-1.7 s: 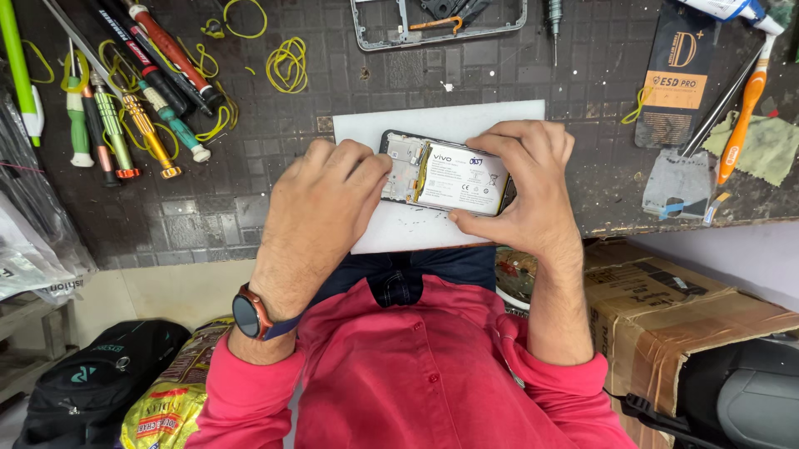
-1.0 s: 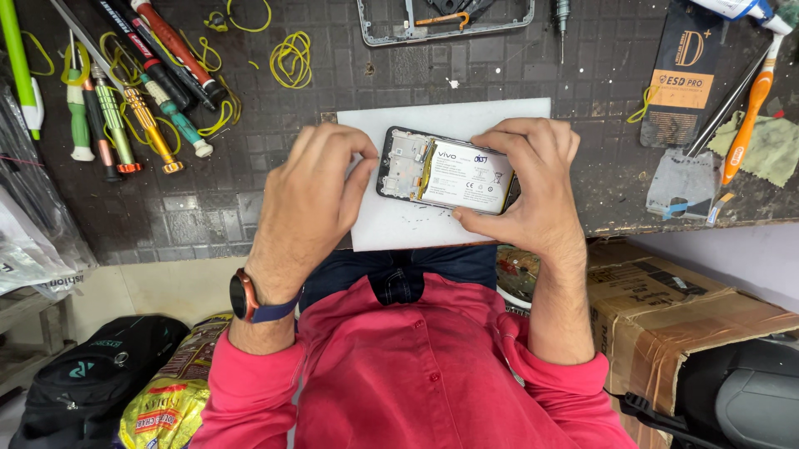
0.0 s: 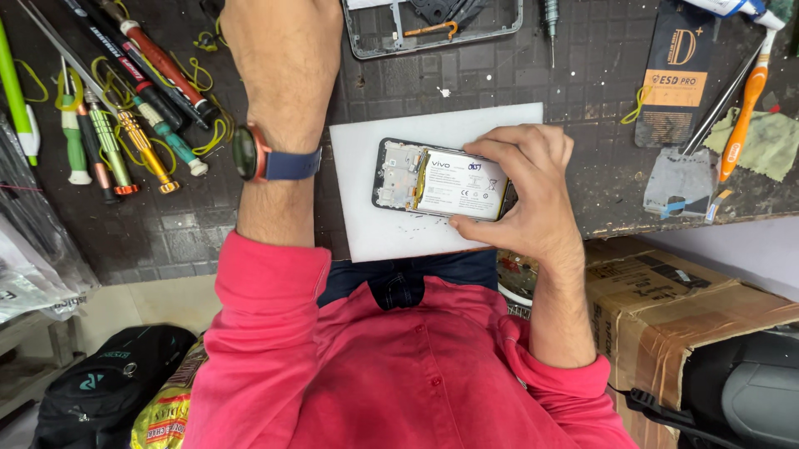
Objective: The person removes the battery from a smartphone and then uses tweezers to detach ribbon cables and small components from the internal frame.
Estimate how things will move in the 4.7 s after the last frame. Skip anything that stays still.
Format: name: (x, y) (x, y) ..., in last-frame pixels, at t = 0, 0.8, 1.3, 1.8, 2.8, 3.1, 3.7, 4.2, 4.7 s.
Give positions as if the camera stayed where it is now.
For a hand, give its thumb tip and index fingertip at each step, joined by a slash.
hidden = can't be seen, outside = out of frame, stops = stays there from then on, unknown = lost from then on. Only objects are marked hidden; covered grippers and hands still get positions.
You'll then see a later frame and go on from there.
smartphone internal frame: (444, 180) (437, 185) (439, 198) (440, 205) (443, 204) (436, 193) (430, 195) stops
white Vivo battery: (459, 185) (454, 188) (455, 197) (453, 204) (457, 203) (450, 191) stops
left hand: outside (414, 234)/(374, 141) (414, 231)/(369, 165) (411, 242)/(370, 174) (414, 195)/(381, 163) (451, 168)/(434, 142) (462, 150)/(436, 140) (468, 141)/(436, 134) (467, 135)/(436, 131)
right hand: (458, 221)/(471, 155) (454, 225)/(462, 153) (459, 230)/(469, 155) (484, 200)/(483, 166) (517, 175)/(504, 160) (517, 154)/(501, 142) (533, 162)/(515, 153) (541, 161)/(524, 160) (542, 159)/(526, 160)

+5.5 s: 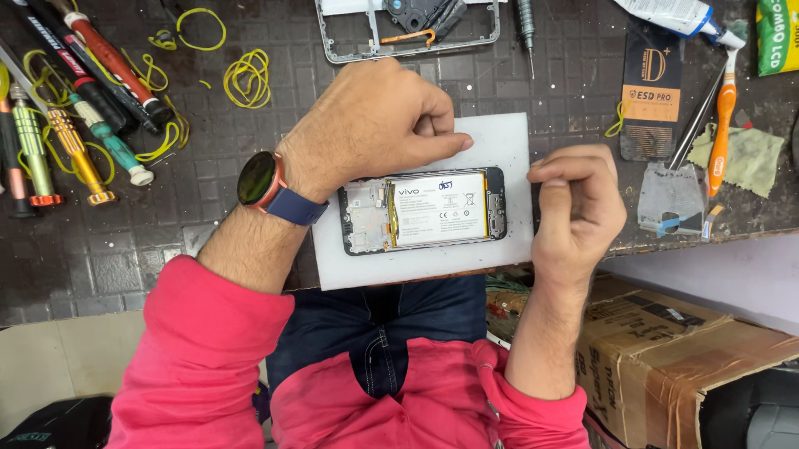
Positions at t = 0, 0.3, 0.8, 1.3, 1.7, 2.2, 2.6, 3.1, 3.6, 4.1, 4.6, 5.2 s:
smartphone internal frame: (422, 210) (422, 210) (422, 210) (422, 210) (422, 210) (384, 210) (398, 198) (415, 200) (433, 199) (431, 199) (433, 190) (438, 193)
white Vivo battery: (438, 208) (438, 208) (401, 195) (438, 190) (409, 196) (421, 181) (428, 169) (446, 155) (486, 212) (525, 217) (503, 22) hidden
black and silver speaker module: (496, 203) (496, 203) (496, 203) (496, 203) hidden hidden hidden hidden (493, 234) (495, 219) (498, 203) (503, 202)
left hand: (462, 143)/(432, 137) (460, 140)/(429, 136) (461, 138)/(432, 132) (462, 137)/(433, 133) (462, 140)/(431, 132) (462, 141)/(434, 134) (388, 201)/(380, 203) (394, 199)/(374, 197) (390, 202)/(377, 192) (387, 204)/(374, 195) (387, 196)/(375, 186) (390, 199)/(375, 187)
right hand: (552, 176)/(540, 178) (470, 204)/(471, 196) (424, 237)/(398, 224) (427, 257)/(423, 232) (417, 246)/(416, 227) (423, 236)/(419, 218) (431, 211)/(427, 206) (457, 202)/(441, 194) (509, 207)/(490, 201) (563, 230)/(548, 225) (604, 42)/(607, 32) outside/(558, 6)

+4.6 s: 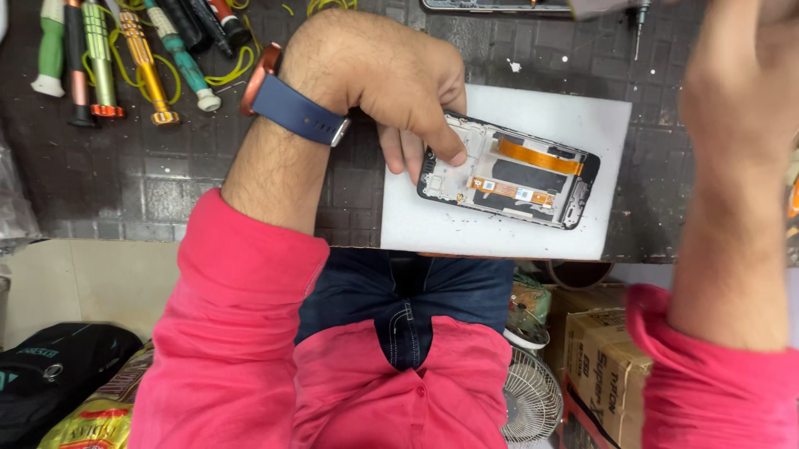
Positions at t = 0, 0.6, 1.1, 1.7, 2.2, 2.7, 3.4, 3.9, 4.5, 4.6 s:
smartphone internal frame: (508, 170) (512, 172) (514, 173) (515, 175) (507, 181) (494, 193) (480, 198) stops
wide orange ribbon cable: (537, 157) (543, 161) (543, 161) (545, 163) (540, 165) (523, 174) (500, 176) stops
black and silver speaker module: (581, 193) (585, 194) (584, 195) (586, 196) (575, 194) (568, 196) (556, 195) stops
left hand: (466, 166)/(448, 155) (467, 169)/(447, 157) (468, 170)/(449, 158) (467, 169)/(444, 160) (493, 165)/(449, 167) (466, 133)/(404, 164) (468, 144)/(439, 132) (489, 129)/(478, 110) (501, 125)/(475, 105) (500, 126)/(474, 107)
right hand: (720, 42)/(727, 31) outside outside/(663, 8) outside/(645, 20) outside/(646, 26) outside/(642, 38) (667, 14)/(660, 35) (678, 165)/(681, 175) (728, 222)/(754, 204) (764, 195)/(779, 182)

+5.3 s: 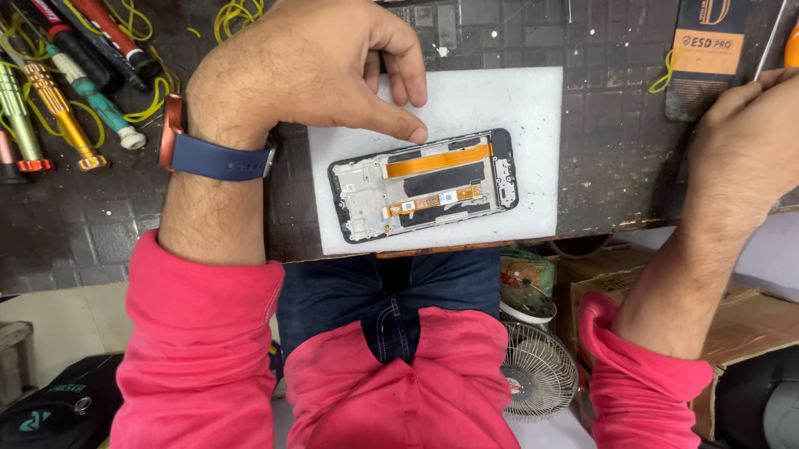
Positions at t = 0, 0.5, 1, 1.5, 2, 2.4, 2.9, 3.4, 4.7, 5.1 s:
metal tweezers: (770, 44) (729, 171) (596, 221) (567, 234) (529, 265) (525, 247) (579, 234) (490, 153) hidden (419, 130)
black and silver speaker module: (504, 170) (504, 170) (504, 170) (505, 167) (508, 167) (505, 153) (501, 152) (502, 151) hidden hidden
left hand: (416, 141)/(409, 96) (417, 144)/(410, 95) (415, 149)/(422, 96) (417, 151)/(429, 101) (425, 179)/(459, 128) (418, 168)/(462, 128) (412, 169)/(468, 112) (414, 168)/(456, 127) (426, 129)/(448, 115) (403, 88)/(437, 74)
right hand: (766, 99)/(768, 93) (731, 182)/(742, 182) (569, 212)/(606, 221) (557, 213)/(602, 230) (524, 252)/(553, 257) (526, 244)/(552, 249) (606, 250)/(605, 236) (498, 172)/(529, 163) outside (458, 184)/(430, 128)

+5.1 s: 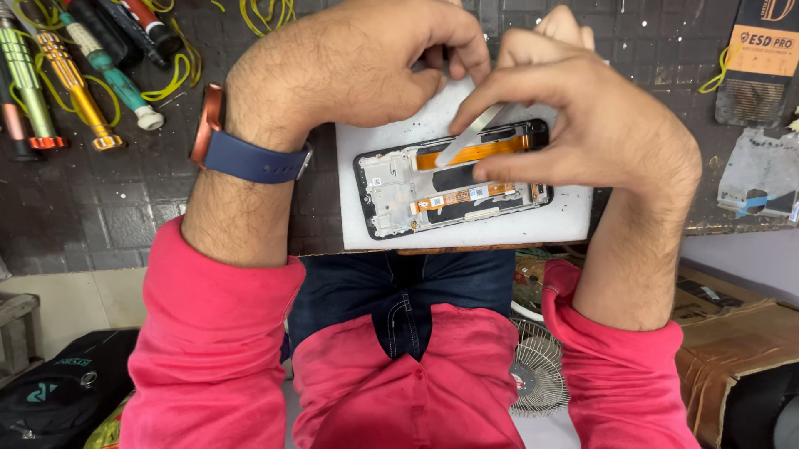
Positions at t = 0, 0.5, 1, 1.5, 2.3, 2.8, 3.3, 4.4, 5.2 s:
metal tweezers: (472, 131) (461, 157) (502, 152) (566, 130) (634, 140) (690, 16) hidden (745, 146) (580, 254)
wide orange ribbon cable: (473, 152) (474, 153) (485, 160) (544, 117) (594, 108) outside hidden (546, 24) (546, 24)
left hand: (437, 80)/(476, 68) (441, 81)/(464, 62) (441, 81)/(473, 66) (466, 166)/(486, 113) (455, 164)/(479, 126) stops
right hand: (488, 184)/(465, 124) (469, 198)/(450, 150) (493, 165)/(477, 149) (520, 151)/(534, 130) (560, 125)/(573, 109) outside/(654, 0) outside (706, 138)/(729, 136) (561, 225)/(588, 246)

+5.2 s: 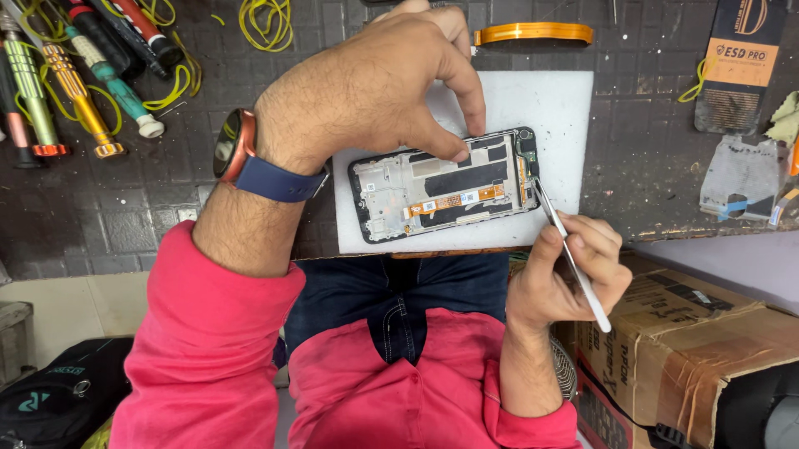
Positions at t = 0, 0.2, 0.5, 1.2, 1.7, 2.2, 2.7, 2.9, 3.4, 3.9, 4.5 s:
metal tweezers: (572, 254) (560, 254) (554, 250) (566, 254) (547, 249) (564, 251) (554, 249) (562, 249) (646, 279) (396, 175) hidden
left hand: (454, 166)/(474, 129) (453, 165)/(476, 127) (454, 165)/(477, 127) (457, 168)/(478, 129) (460, 166)/(478, 127) (459, 166)/(477, 126) (462, 165)/(476, 125) (461, 165)/(474, 124) (476, 98)/(469, 88) (471, 72)/(460, 68) (472, 99)/(457, 73)
right hand: (552, 226)/(579, 246) (542, 231)/(567, 250) (536, 231)/(564, 250) (550, 226)/(578, 251) (531, 231)/(552, 247) (541, 230)/(567, 248) (535, 225)/(558, 244) (541, 225)/(570, 245) (598, 245)/(588, 235) (390, 176)/(382, 155) (520, 120)/(537, 125)

